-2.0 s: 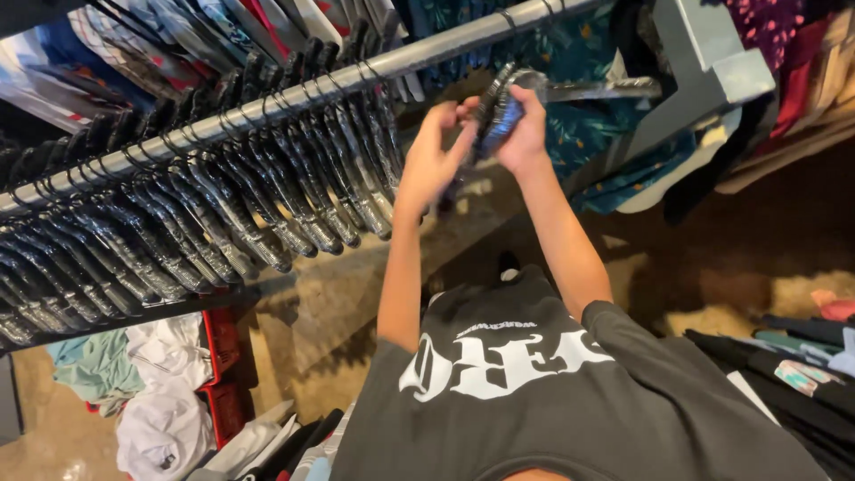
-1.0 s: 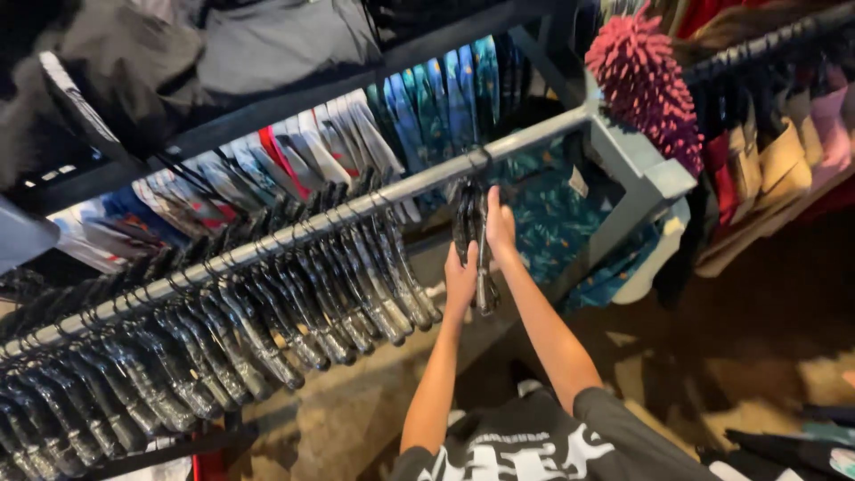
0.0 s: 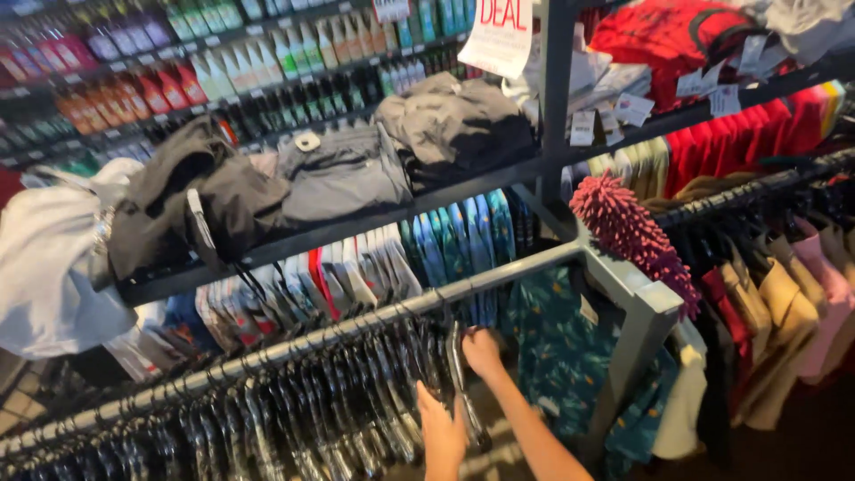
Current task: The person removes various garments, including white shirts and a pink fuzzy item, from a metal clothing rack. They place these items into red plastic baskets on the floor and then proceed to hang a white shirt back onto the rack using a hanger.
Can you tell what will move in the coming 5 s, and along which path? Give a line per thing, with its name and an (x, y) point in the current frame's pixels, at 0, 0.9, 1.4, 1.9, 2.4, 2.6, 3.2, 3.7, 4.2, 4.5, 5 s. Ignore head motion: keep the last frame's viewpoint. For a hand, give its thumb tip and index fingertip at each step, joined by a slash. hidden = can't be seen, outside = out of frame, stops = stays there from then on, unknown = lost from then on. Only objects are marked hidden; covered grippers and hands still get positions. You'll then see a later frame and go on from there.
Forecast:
bunch of black hangers: (430, 367) hidden hidden hidden (464, 368) (464, 368) (458, 343) (444, 335) (433, 348) (433, 348) (444, 341)
black plastic-wrapped hanger: (458, 363) (497, 354) (497, 354) (497, 354) (497, 354) (497, 354) (485, 339) (462, 340) (453, 345) (453, 345) (462, 344)
left hand: (453, 394)/(429, 386) (445, 312)/(437, 253) (435, 322)/(429, 263) (436, 328)/(433, 271) (447, 358)/(445, 331) (473, 406)/(466, 387) (464, 342)/(440, 332) (468, 374)/(455, 350) (437, 404)/(422, 384) (439, 363)/(435, 350) (450, 359)/(438, 348)
right hand: (464, 332)/(467, 337) (514, 238)/(496, 223) (521, 248)/(500, 230) (526, 252)/(505, 235) (524, 320)/(517, 323) (545, 369)/(541, 370) (478, 325)/(485, 302) (454, 328)/(462, 308) (445, 387)/(442, 382) (442, 292)/(444, 290) (448, 351)/(465, 347)

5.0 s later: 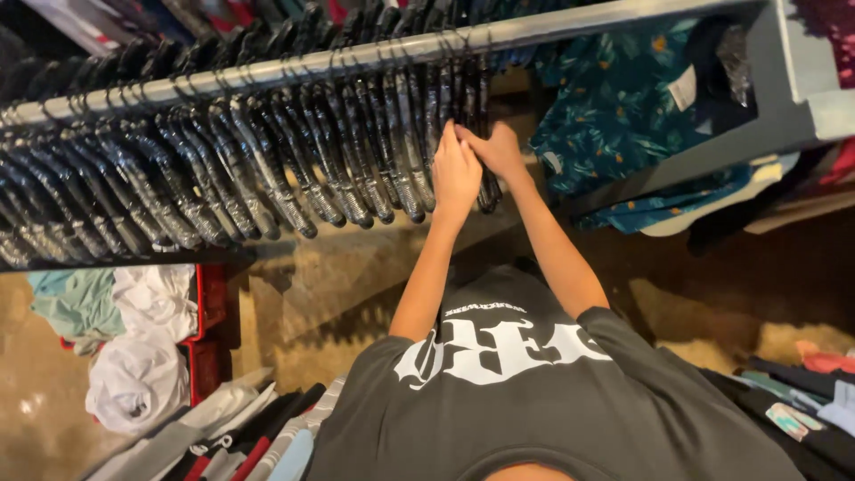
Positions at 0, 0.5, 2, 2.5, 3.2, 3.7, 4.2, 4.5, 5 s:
bunch of black hangers: (462, 114) (452, 102) (445, 100) (440, 108) (447, 104) (446, 109) (460, 103) (460, 103) hidden
black plastic-wrapped hanger: (484, 118) (488, 113) (528, 114) (530, 115) (478, 106) (473, 112) (487, 107) (516, 98) hidden
left hand: (464, 139)/(452, 118) (467, 136)/(447, 117) (460, 139)/(440, 124) (456, 145)/(446, 123) (468, 151)/(473, 129) (460, 157)/(460, 137) (493, 158)/(482, 134) (565, 170)/(562, 145) (749, 175)/(757, 165)
right hand: (463, 123)/(486, 119) (469, 129)/(487, 134) (503, 114)/(519, 119) (536, 95)/(519, 116) (469, 112)/(476, 125) (456, 117)/(468, 120) (471, 119)/(487, 130) (553, 136)/(546, 120) (755, 164)/(745, 134)

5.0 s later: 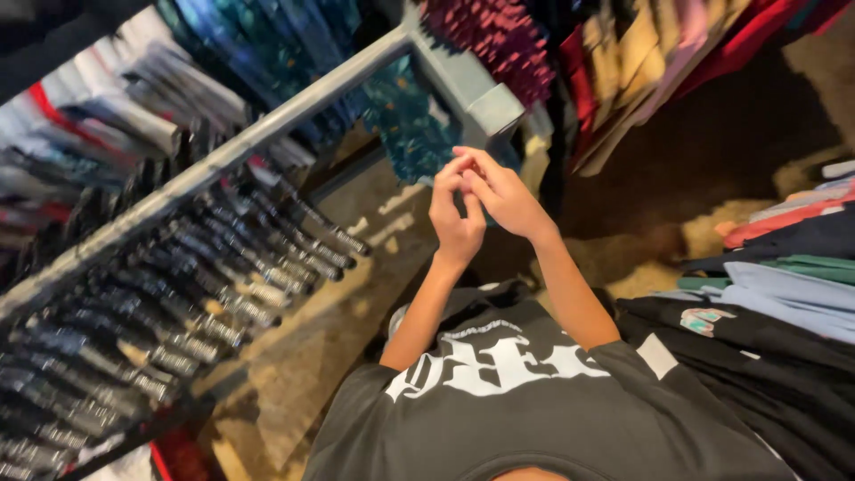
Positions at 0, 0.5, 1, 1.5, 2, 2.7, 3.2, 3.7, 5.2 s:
pink fuzzy duster: (497, 47) outside (478, 232) (333, 220) (396, 193) (357, 196) (365, 218) (325, 222) (215, 290)
left hand: (469, 185)/(464, 179) outside (439, 209)/(432, 205) (298, 337)/(299, 324) (306, 280)/(277, 273) (286, 258)/(243, 249) (309, 265)/(256, 256) (312, 310)/(235, 322) (205, 386)/(99, 405)
right hand: (467, 176)/(456, 153) (546, 57)/(567, 13) (498, 262)/(476, 236) (357, 241)/(324, 222) (387, 213)/(383, 200) (340, 210)/(343, 192) (364, 242)/(362, 227) (341, 251)/(323, 230) (218, 324)/(191, 312)

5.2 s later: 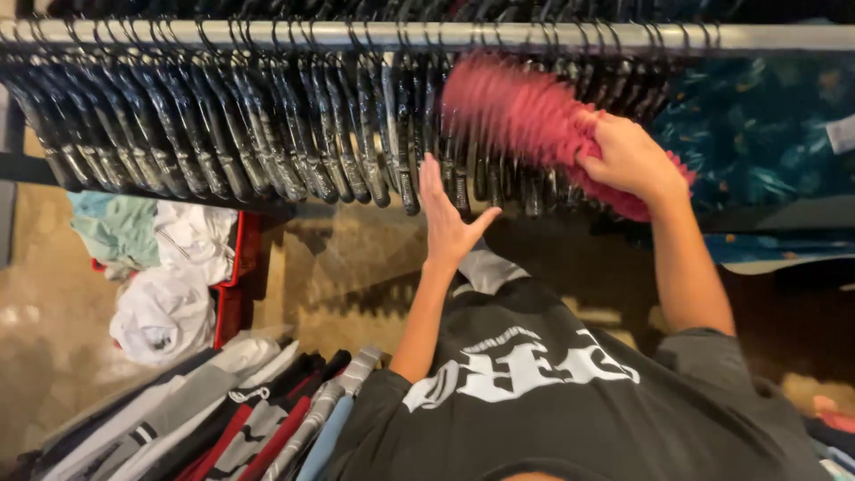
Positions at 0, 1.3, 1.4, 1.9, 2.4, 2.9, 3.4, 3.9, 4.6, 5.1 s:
pink fuzzy duster: (554, 131) (326, 169) (289, 120) (230, 152) (119, 153) (62, 105) (190, 34) (272, 6) (336, 26) (380, 20)
left hand: (500, 209)/(434, 161) (263, 206)/(197, 145) (249, 203)/(177, 144) (160, 172)/(65, 107) (31, 156)/outside outside outside (72, 67)/(57, 35) (140, 120)/(150, 103) (231, 153)/(245, 143)
right hand: (580, 167)/(562, 138) (337, 184)/(321, 155) (305, 144)/(300, 112) (232, 146)/(232, 125) (115, 149)/(103, 134) (72, 118)/(66, 82) (187, 27)/(194, 9) (262, 1)/outside (343, 32)/(348, 23) (403, 24)/(420, 7)

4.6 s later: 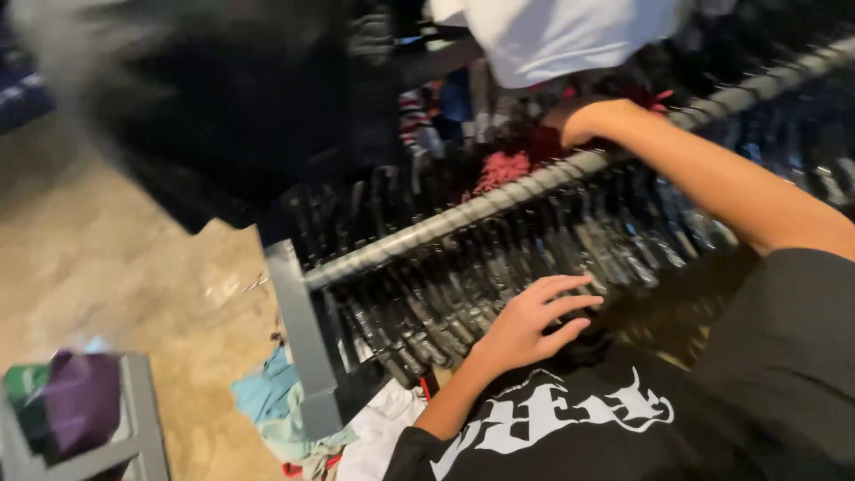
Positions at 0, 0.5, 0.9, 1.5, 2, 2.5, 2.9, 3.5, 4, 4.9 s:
pink fuzzy duster: (548, 147) (598, 122) (639, 112) (705, 91) outside (829, 1) outside outside outside outside
left hand: (585, 322)/(598, 297) (696, 309)/(708, 292) (816, 245)/(822, 229) outside outside outside outside outside outside outside
right hand: (566, 148)/(555, 140) (639, 113)/(637, 93) (668, 93)/(654, 73) (741, 62)/(721, 33) (789, 5)/outside outside outside outside outside outside

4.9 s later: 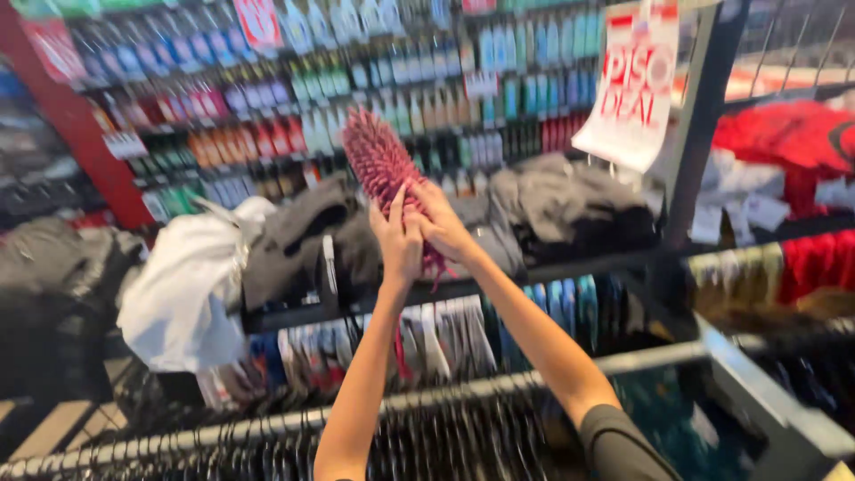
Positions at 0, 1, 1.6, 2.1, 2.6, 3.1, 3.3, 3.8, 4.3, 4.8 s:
pink fuzzy duster: (391, 180) (362, 232) hidden hidden hidden hidden hidden hidden hidden hidden
left hand: (412, 215)/(402, 186) outside/(289, 463) outside outside outside outside outside outside outside outside
right hand: (413, 212)/(408, 184) outside/(288, 446) outside outside outside outside outside outside outside outside

